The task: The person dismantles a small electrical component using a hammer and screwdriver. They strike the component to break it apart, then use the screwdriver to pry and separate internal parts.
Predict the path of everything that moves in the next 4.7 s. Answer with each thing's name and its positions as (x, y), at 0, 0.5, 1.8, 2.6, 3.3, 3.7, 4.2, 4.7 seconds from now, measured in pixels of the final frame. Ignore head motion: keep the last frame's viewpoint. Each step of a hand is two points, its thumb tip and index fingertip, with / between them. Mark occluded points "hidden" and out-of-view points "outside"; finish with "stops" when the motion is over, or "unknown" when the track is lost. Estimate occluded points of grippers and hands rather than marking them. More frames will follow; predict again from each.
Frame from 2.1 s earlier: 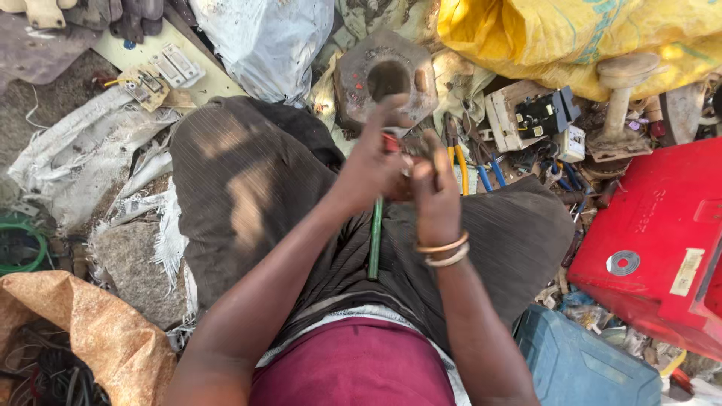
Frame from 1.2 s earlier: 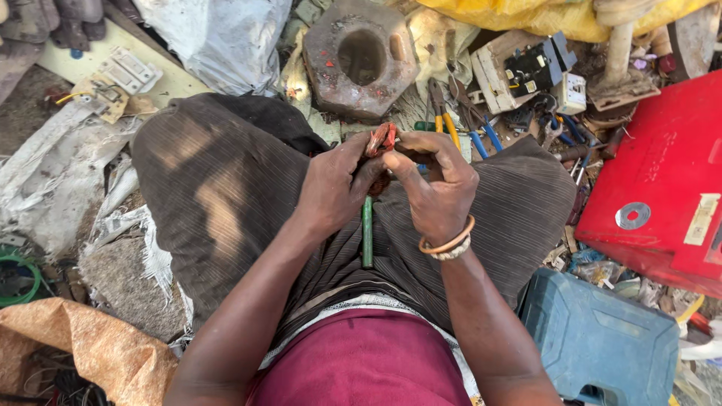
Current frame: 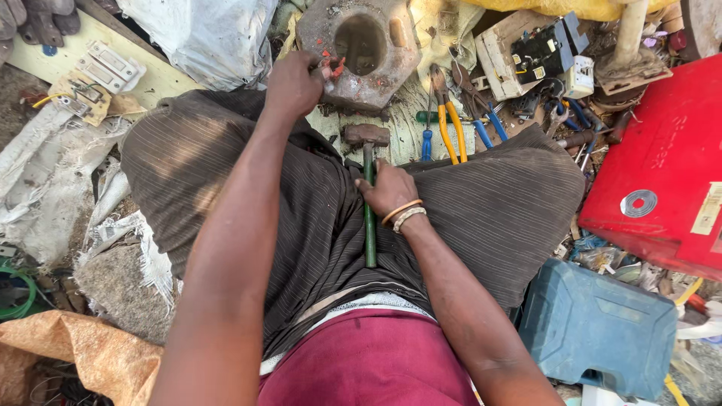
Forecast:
green-handled hammer: (369, 189) (386, 161) (364, 126) (432, 76) (357, 123) (378, 111) (392, 112) (377, 129)
right hand: (358, 183)/(377, 183) (380, 162)/(382, 144) (363, 130)/(372, 98) (411, 121)/(426, 97) (364, 127)/(365, 125) (386, 123)/(380, 127) (385, 124)/(378, 127) (386, 133)/(381, 141)

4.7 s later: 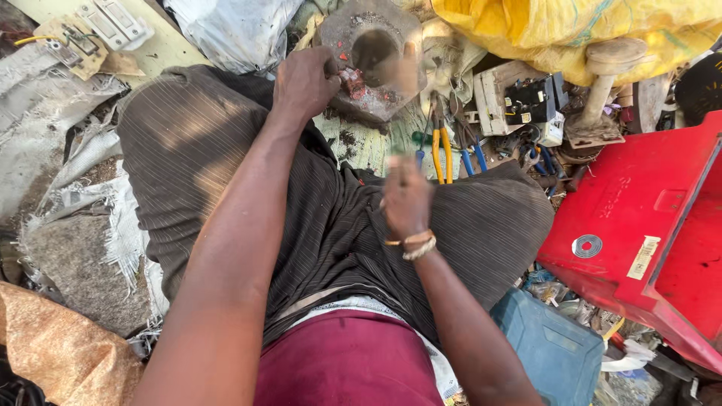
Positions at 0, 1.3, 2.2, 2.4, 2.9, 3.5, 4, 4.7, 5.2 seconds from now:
green-handled hammer: (399, 147) (451, 119) (370, 196) (370, 205) stops
red plastic component with copper coil: (352, 81) (347, 79) (373, 93) (392, 121) (94, 185) hidden hidden hidden hidden
left hand: (330, 76)/(330, 73) (329, 78)/(327, 73) (351, 83)/(345, 79) (358, 100)/(354, 94) (67, 164)/(78, 149) outside (384, 69)/(377, 51) outside outside
right hand: (401, 151)/(392, 156) (428, 162)/(422, 149) (373, 189)/(382, 176) (415, 150)/(425, 126) (353, 237)/(355, 186) (427, 164)/(425, 152) (405, 123)/(407, 114) (415, 125)/(414, 122) (421, 130)/(418, 128)

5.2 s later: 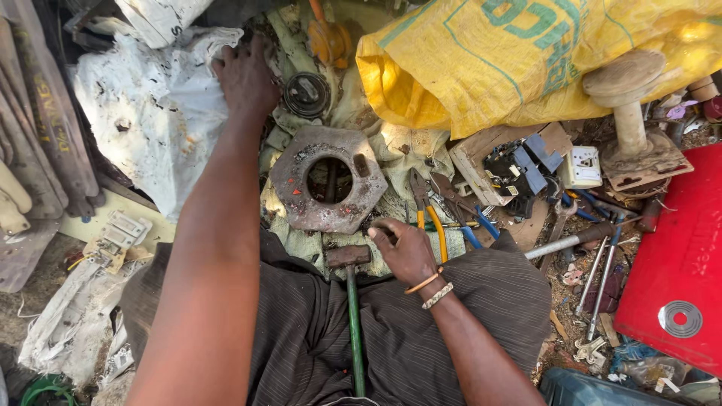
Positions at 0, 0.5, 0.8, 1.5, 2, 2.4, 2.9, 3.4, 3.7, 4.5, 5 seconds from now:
beige plastic piece with ring: hidden (288, 117) (339, 215) hidden hidden hidden hidden hidden hidden hidden hidden
white ceramic terminal block: hidden hidden hidden hidden hidden hidden (310, 169) (294, 243) (265, 264) (257, 284) (258, 279)
blue-handled screwdriver: (415, 230) (415, 230) (415, 230) (415, 230) (415, 230) (415, 230) (415, 230) (415, 230) (415, 230) (397, 254) (340, 301)
left hand: (276, 79)/(262, 39) (258, 99)/(241, 84) (321, 202)/(318, 197) (11, 225)/(4, 212) (268, 141)/(264, 123) (272, 94)/(285, 73) (292, 177)/(292, 154) (258, 231)/(290, 220) (238, 252)/(265, 235) (230, 269)/(260, 263) (234, 262)/(261, 252)
right hand: (369, 234)/(377, 225) (377, 230)/(384, 223) (387, 219)/(387, 214) (378, 235)/(383, 230) (383, 230)/(389, 221) (383, 220)/(391, 215) (383, 221)/(389, 214) (380, 305)/(388, 293) (433, 232)/(451, 232) (355, 289)/(359, 255) (303, 342)/(311, 318)

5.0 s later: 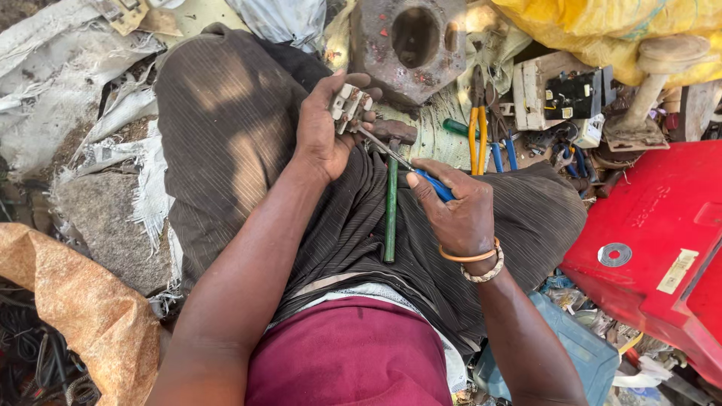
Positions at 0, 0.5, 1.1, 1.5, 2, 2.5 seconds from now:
white ceramic terminal block: (351, 108) (353, 107) (368, 102) (396, 76) hidden hidden
blue-handled screwdriver: (411, 168) (411, 163) (416, 154) (432, 132) (445, 136) (459, 138)
left hand: (338, 76)/(364, 80) (343, 74)/(366, 79) (364, 70)/(383, 76) (398, 52)/(412, 60) (423, 45)/(408, 61) (402, 48)/(382, 31)
right hand: (410, 179)/(417, 161) (411, 173)/(412, 158) (424, 167)/(424, 153) (434, 136)/(437, 127) (444, 136)/(449, 127) (464, 141)/(469, 132)

